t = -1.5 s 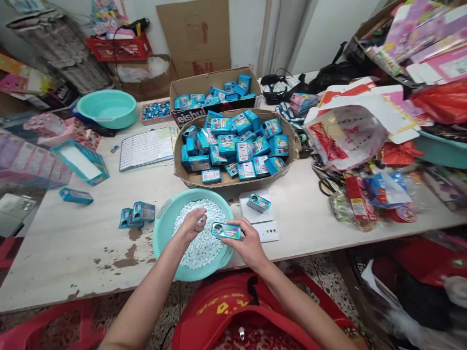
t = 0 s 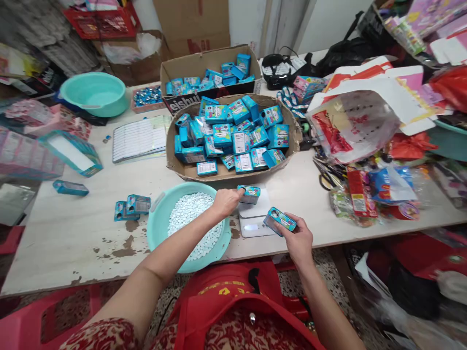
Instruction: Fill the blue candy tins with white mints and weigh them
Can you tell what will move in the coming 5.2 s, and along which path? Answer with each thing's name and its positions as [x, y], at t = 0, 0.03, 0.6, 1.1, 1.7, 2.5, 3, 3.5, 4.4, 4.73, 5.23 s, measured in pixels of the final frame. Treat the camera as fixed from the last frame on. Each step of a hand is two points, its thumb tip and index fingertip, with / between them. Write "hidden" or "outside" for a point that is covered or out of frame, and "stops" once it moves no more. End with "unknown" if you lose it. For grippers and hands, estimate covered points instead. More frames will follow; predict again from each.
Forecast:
blue candy tin: [249, 194] [244, 193] [125, 233] [129, 230] stops
blue candy tin: [280, 222] [277, 219] [256, 200] [256, 200] [256, 200] [256, 200] [237, 191] [93, 243] [101, 236] stops
blue candy tin: [274, 157] [274, 157] [274, 157] [274, 157] [274, 157] [274, 157] [273, 154] [272, 149] [226, 221] [221, 225] [203, 233]
left hand: [240, 196]/[241, 195] [235, 195]/[234, 194] [123, 236]/[117, 243] [163, 211]/[162, 218] [257, 194]/[251, 197] [249, 181]/[242, 193] [227, 197]/[227, 197] [90, 248]/[87, 252] [216, 236]/[209, 229] [200, 220]/[199, 224] [174, 210]/[176, 213]
right hand: [277, 221]/[284, 214] [274, 218]/[281, 212] [272, 205]/[276, 199] [287, 217]/[287, 214] [297, 222]/[295, 219] [297, 212]/[295, 212] [255, 157]/[268, 152] [268, 154]/[274, 145] [223, 218]/[229, 208] [212, 227]/[219, 217] [195, 237]/[195, 228]

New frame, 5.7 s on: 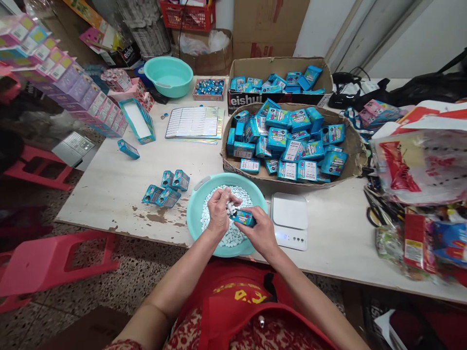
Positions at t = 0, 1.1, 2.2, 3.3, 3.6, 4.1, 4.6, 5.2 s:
blue candy tin: [244, 218] [252, 208] [240, 216] [241, 214] [242, 214] [247, 212] [273, 214] [295, 209]
left hand: [230, 188]/[231, 198] [249, 232]/[251, 224] [225, 186]/[223, 194] [232, 182]/[231, 192] [231, 181]/[232, 191] [236, 184]/[233, 190] [234, 195]/[230, 201] [266, 155]/[262, 142]
right hand: [236, 220]/[239, 210] [247, 212]/[253, 202] [234, 217]/[237, 208] [235, 214]/[239, 204] [235, 216]/[239, 205] [243, 215]/[248, 205] [272, 218]/[277, 207] [300, 211]/[309, 202]

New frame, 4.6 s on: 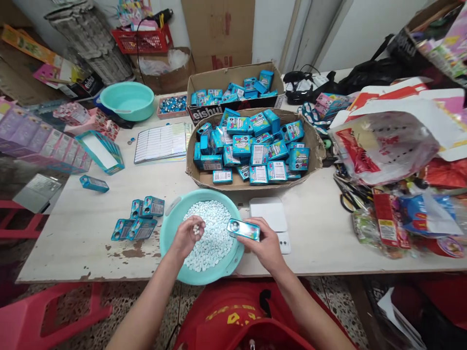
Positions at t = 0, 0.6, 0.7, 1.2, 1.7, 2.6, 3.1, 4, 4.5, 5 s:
blue candy tin: [244, 229] [271, 215] stops
blue candy tin: [231, 156] [231, 154] [231, 153] [229, 186] [234, 237] [212, 237] [209, 237] [213, 238] [221, 250] [224, 228]
left hand: [200, 218]/[199, 225] [234, 165]/[228, 153] [237, 163]/[229, 152] [221, 184]/[217, 187] [205, 235]/[196, 227] [190, 219]/[190, 219] [183, 213]/[187, 219] [194, 215]/[198, 222] [212, 209]/[214, 211] [222, 255]/[222, 247]
right hand: [238, 237]/[243, 223] [274, 218]/[282, 206] [283, 219]/[290, 209] [254, 231]/[265, 210] [229, 248]/[230, 221] [210, 241]/[208, 231] [203, 241]/[203, 230] [209, 243]/[208, 231] [217, 255]/[217, 240] [216, 233]/[220, 221]

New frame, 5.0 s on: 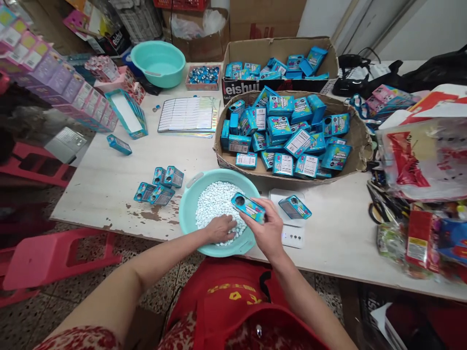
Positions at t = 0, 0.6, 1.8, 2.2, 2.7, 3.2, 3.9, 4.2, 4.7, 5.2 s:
blue candy tin: [295, 208] [295, 208] [295, 208] [295, 208] [282, 193] [189, 161] stops
blue candy tin: [249, 208] [228, 218] [232, 211] [250, 229] [302, 229] [290, 207] [290, 207] [290, 207] [249, 208] [253, 206]
left hand: [233, 235]/[234, 227] [215, 193]/[215, 195] [228, 180]/[227, 190] [237, 190]/[234, 198] [274, 196]/[271, 197] [188, 161]/[185, 162] [226, 222]/[225, 223] [226, 207]/[223, 211] [237, 173]/[237, 191] [246, 171]/[249, 178]
right hand: [242, 212]/[247, 200] [226, 220]/[226, 209] [228, 214]/[229, 203] [249, 235]/[255, 221] [299, 227]/[305, 220] [304, 217]/[312, 209] [320, 230]/[319, 227] [295, 213]/[306, 205] [247, 211]/[250, 201] [249, 207]/[253, 196]

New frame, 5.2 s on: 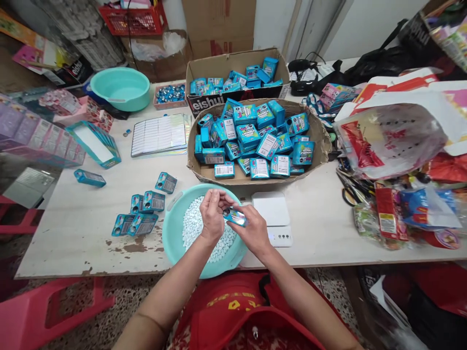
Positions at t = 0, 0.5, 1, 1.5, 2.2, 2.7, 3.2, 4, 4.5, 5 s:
blue candy tin: [235, 218] [275, 209] [278, 210] [278, 210] [281, 206] [75, 228] [102, 228] stops
blue candy tin: [213, 156] [208, 153] [221, 209] [225, 262] [281, 246] [276, 239] [261, 235] [240, 246] [233, 236] [216, 235]
left hand: [216, 189]/[222, 193] [217, 159]/[217, 152] [222, 205]/[219, 197] [212, 231]/[211, 225] [275, 211]/[274, 202] [84, 231]/[60, 234] [128, 225]/[124, 221] [234, 240]/[230, 236] [205, 212]/[208, 220] [193, 210]/[195, 217]
right hand: [230, 220]/[232, 209] [273, 209]/[276, 203] [234, 240]/[241, 218] [230, 263]/[225, 250] [271, 248]/[277, 239] [298, 222]/[269, 213] [274, 215]/[247, 211] [245, 237]/[240, 229] [228, 237]/[235, 226] [210, 238]/[212, 230]

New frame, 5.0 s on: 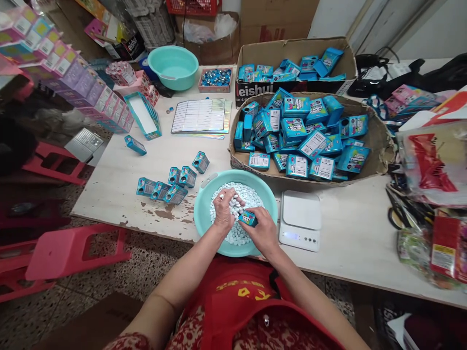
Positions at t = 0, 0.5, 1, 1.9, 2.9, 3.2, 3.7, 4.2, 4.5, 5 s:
blue candy tin: [247, 218] [245, 221] [250, 217] [259, 218] [285, 219] [273, 219] [246, 221] [250, 215] [252, 216] [254, 212]
left hand: [235, 188]/[233, 196] [235, 186]/[234, 192] [238, 187]/[239, 195] [255, 195]/[256, 200] [244, 239]/[246, 230] [231, 224]/[232, 223] [230, 191]/[230, 201] [233, 185]/[235, 197] [239, 186]/[237, 192] [241, 186]/[243, 189]
right hand: [242, 219]/[244, 212] [240, 221]/[244, 211] [244, 219]/[247, 210] [252, 220]/[255, 211] [279, 222]/[285, 212] [268, 222]/[273, 212] [241, 222]/[243, 213] [244, 219]/[248, 209] [245, 218]/[249, 208] [248, 216]/[252, 205]

